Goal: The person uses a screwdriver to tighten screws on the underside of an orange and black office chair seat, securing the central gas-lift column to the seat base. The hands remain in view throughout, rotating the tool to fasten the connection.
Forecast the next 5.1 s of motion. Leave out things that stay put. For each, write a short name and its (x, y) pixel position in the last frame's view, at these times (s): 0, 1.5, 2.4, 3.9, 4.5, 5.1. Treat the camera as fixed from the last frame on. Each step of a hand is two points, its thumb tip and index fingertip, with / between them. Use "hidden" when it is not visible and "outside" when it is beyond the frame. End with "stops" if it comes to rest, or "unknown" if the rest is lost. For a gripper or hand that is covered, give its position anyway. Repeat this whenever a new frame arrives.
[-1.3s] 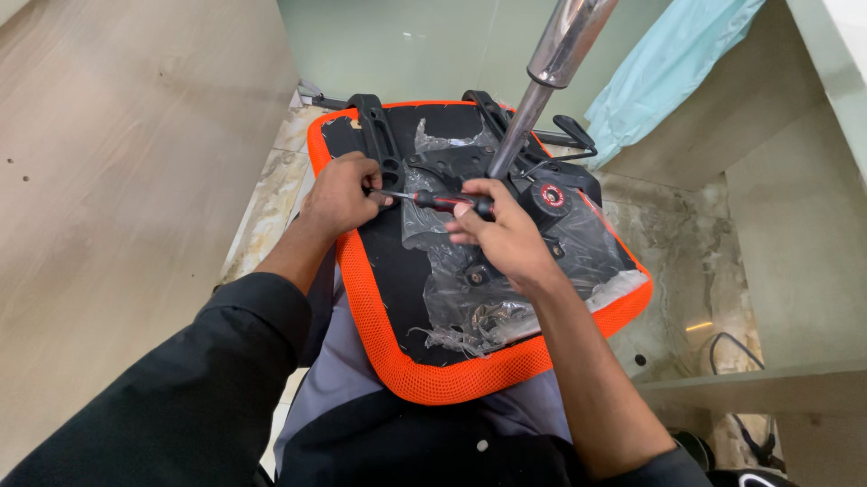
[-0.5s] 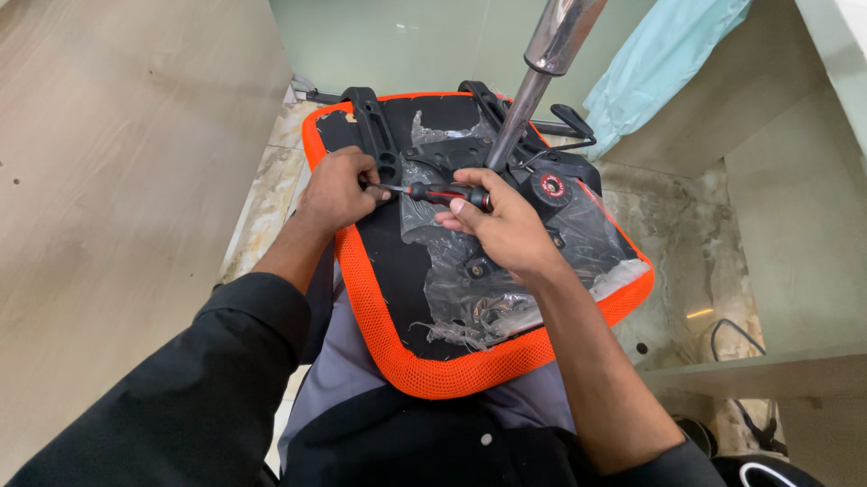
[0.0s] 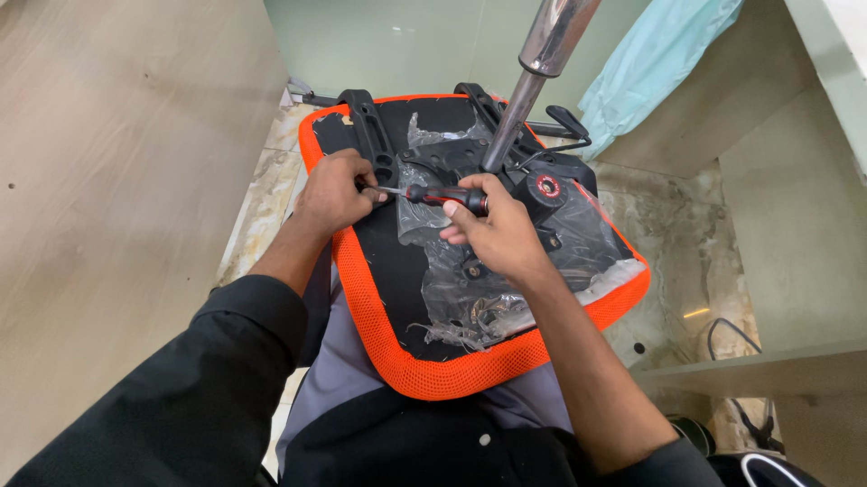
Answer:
right hand: (453, 209)/(459, 187) (462, 188)/(461, 168) (468, 185)/(470, 166) (482, 199)/(481, 180) (475, 204)/(477, 189) (478, 192)/(472, 191)

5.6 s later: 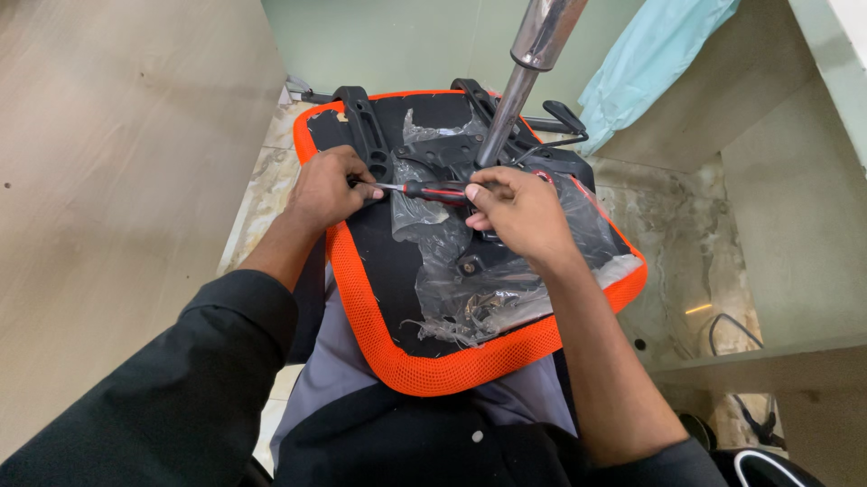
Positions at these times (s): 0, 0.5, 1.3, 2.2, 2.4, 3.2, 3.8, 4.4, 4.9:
red and black screwdriver: (429, 192) (429, 186) (428, 178) (426, 178) (428, 175) (426, 171) (427, 183) (425, 174) (425, 174)
right hand: (472, 190)/(469, 182) (462, 178)/(461, 169) (465, 180)/(465, 163) (460, 172)/(463, 157) (464, 175)/(466, 160) (461, 171)/(465, 158) (461, 182)/(460, 175) (443, 168)/(449, 143) (445, 175)/(439, 149)

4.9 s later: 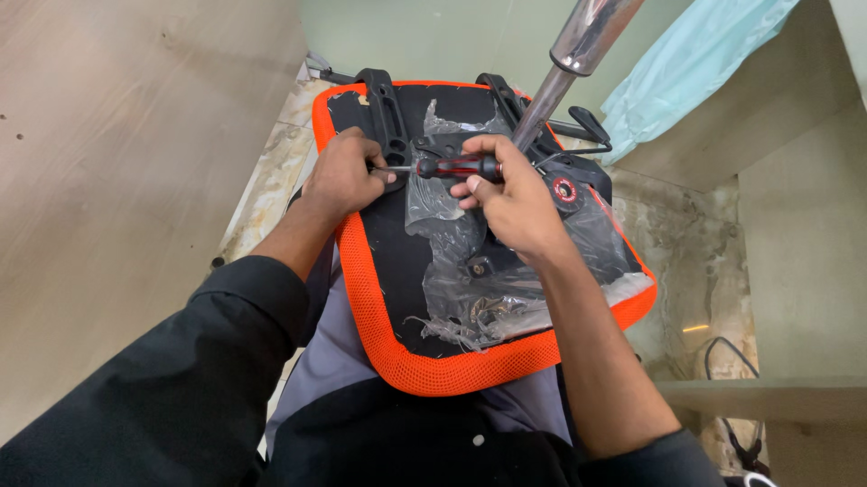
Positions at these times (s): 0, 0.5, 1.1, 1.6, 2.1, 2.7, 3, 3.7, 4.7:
left hand: (391, 178)/(380, 172) (389, 176)/(373, 168) (393, 174)/(379, 152) (392, 174)/(378, 164) stops
right hand: (464, 171)/(460, 144) (465, 169)/(469, 144) (469, 170)/(485, 163) (465, 166)/(484, 155) (466, 189)/(468, 152) (465, 183)/(480, 158) (469, 190)/(478, 155) (462, 175)/(474, 144) (471, 167)/(486, 166)

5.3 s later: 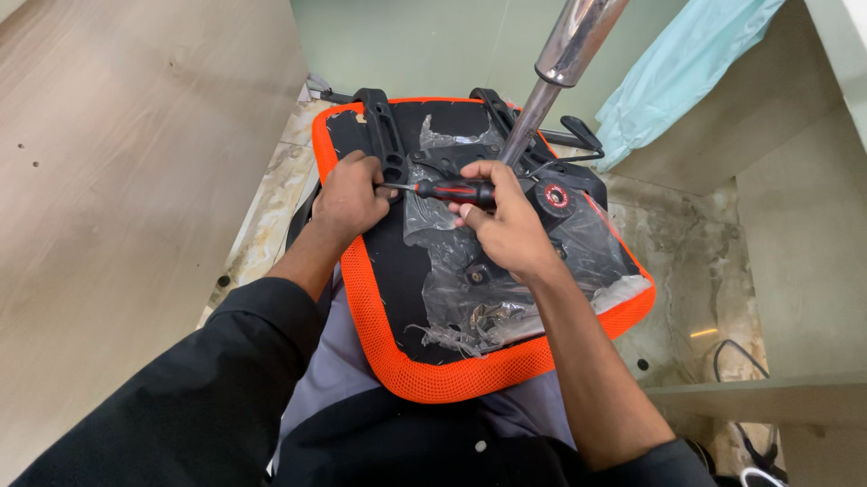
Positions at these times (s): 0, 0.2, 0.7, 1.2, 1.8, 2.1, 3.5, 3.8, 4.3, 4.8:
red and black screwdriver: (439, 191) (440, 186) (435, 187) (428, 186) (430, 190) (415, 191) (423, 190) (423, 194) (426, 196) (426, 189)
right hand: (460, 202)/(463, 169) (467, 191)/(480, 176) (456, 191)/(471, 180) (430, 192)/(464, 178) (439, 183)/(461, 165) (402, 201)/(436, 185) (427, 201)/(454, 180) (438, 219)/(435, 186) (444, 215)/(436, 177) (452, 205)/(440, 174)

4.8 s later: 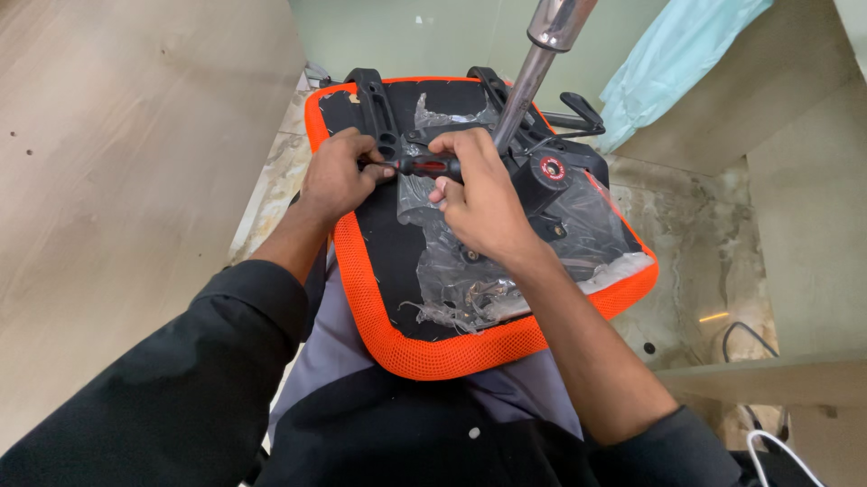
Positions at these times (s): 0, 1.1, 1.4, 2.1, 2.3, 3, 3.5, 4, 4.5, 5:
red and black screwdriver: (420, 166) (419, 155) (419, 148) (417, 153) (416, 155) (427, 171) (423, 165) (421, 163) (416, 155) (418, 151)
left hand: (389, 173)/(375, 165) (381, 178)/(378, 167) (382, 178)/(381, 162) (384, 176)/(382, 163) (386, 177)/(381, 165) (383, 178)/(381, 172) (383, 174)/(369, 165) (377, 172)/(370, 164) stops
right hand: (447, 183)/(434, 151) (427, 163)/(432, 132) (426, 154)/(430, 121) (431, 160)/(438, 133) (420, 157)/(435, 118) (434, 191)/(448, 161) (438, 178)/(445, 150) (447, 181)/(435, 143) (436, 166)/(431, 131) (430, 154)/(444, 125)

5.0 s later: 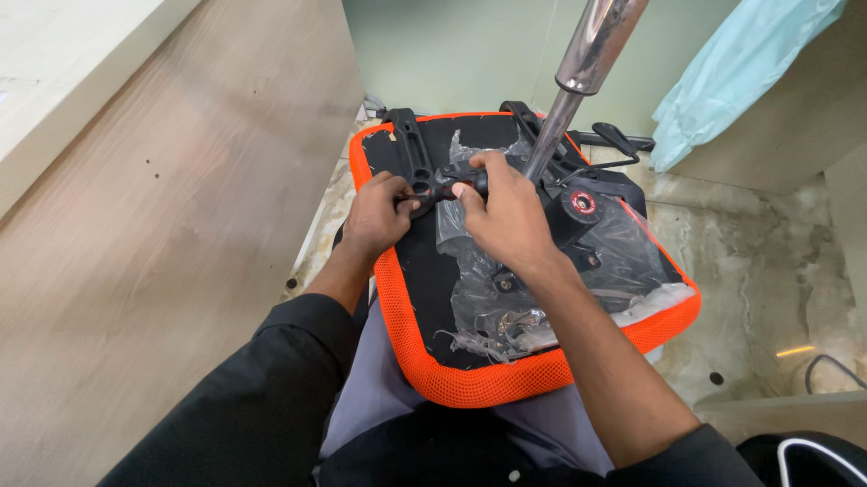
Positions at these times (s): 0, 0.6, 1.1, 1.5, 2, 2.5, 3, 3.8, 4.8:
right hand: (465, 189)/(478, 162) (445, 205)/(459, 161) (453, 204)/(447, 160) (451, 202)/(460, 152) (453, 196)/(469, 158) (450, 181)/(474, 156) (452, 191)/(485, 162) (485, 199)/(465, 167) (481, 202)/(473, 167)

